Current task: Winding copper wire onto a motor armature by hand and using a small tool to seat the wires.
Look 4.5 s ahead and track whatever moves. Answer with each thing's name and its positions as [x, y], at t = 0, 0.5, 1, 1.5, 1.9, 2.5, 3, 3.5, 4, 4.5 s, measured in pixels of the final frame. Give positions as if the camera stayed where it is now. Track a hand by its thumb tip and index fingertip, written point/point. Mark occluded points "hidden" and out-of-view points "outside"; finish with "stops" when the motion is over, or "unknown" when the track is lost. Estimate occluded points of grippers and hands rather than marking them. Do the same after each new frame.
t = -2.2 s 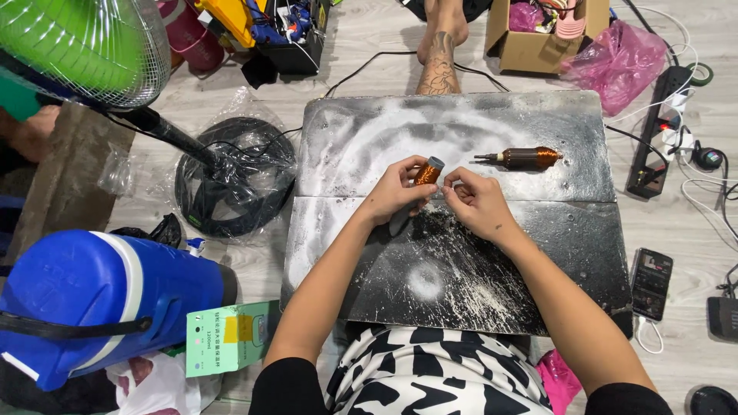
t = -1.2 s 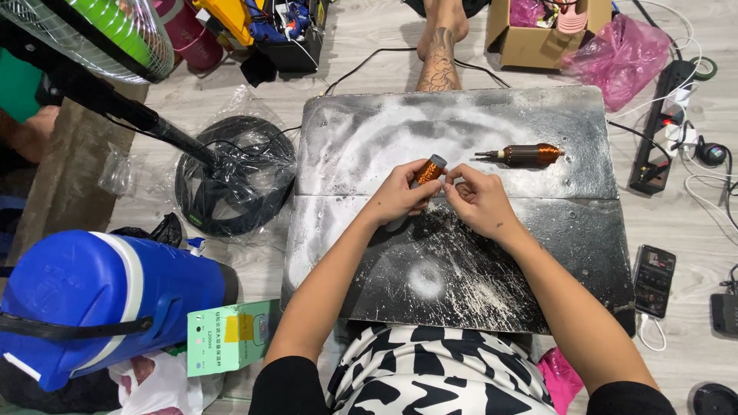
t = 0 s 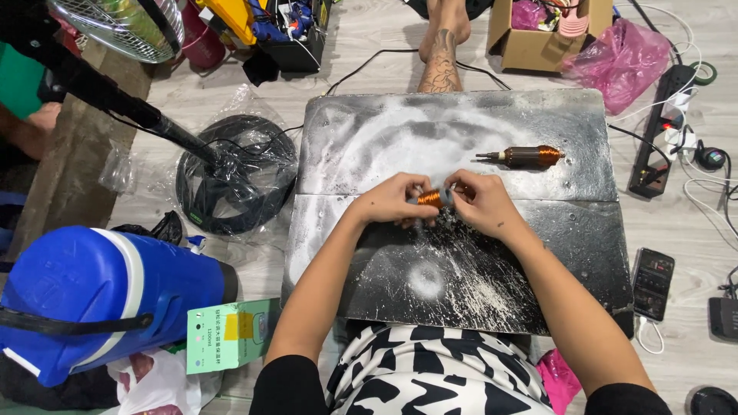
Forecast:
grey tube wound with copper wire: [426, 201] [431, 204] [421, 179] [429, 213] [432, 196] [414, 191] [418, 170] [425, 162] [434, 169] [434, 177]
left hand: [435, 211]/[431, 205] [442, 217]/[430, 209] [433, 187]/[427, 192] [433, 226]/[433, 225] [437, 208]/[434, 201] [430, 165]/[435, 178] [408, 151]/[424, 146] [413, 155]/[424, 138] [438, 168]/[442, 147] [450, 183]/[442, 168]
right hand: [450, 192]/[446, 189] [447, 195]/[447, 193] [450, 190]/[449, 189] [452, 199]/[445, 194] [452, 191]/[446, 187] [456, 183]/[453, 180] [442, 187]/[436, 184] [441, 186]/[440, 173] [446, 177]/[451, 162] [454, 178]/[451, 176]

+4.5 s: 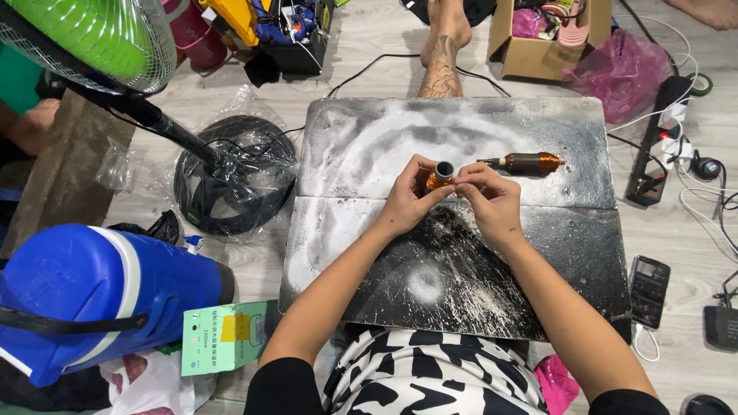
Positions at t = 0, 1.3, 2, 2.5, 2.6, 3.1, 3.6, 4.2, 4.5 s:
left hand: [451, 188]/[443, 172] [451, 188]/[437, 169] [456, 189]/[450, 161] [455, 190]/[446, 164] [453, 187]/[445, 163] [458, 187]/[451, 160] [459, 195]/[461, 168] [454, 181]/[449, 154] [457, 186]/[455, 159]
right hand: [456, 183]/[453, 181] [456, 177]/[456, 174] [454, 182]/[458, 181] [453, 184]/[458, 182] [453, 184]/[459, 182] [463, 178]/[465, 181] [496, 147]/[495, 156] [505, 154]/[493, 155] [515, 155]/[506, 156]

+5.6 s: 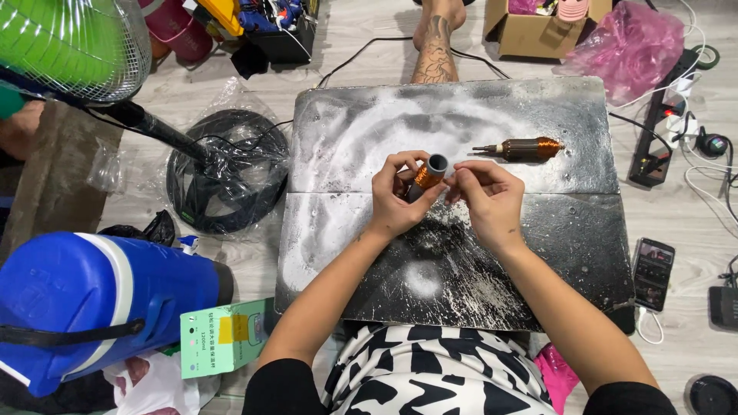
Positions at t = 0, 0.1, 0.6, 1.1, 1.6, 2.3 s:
right hand: [459, 169]/[456, 164] [454, 173]/[450, 167] [444, 188]/[444, 182] [448, 186]/[444, 180] [448, 184]/[449, 180] [444, 182]/[451, 176]

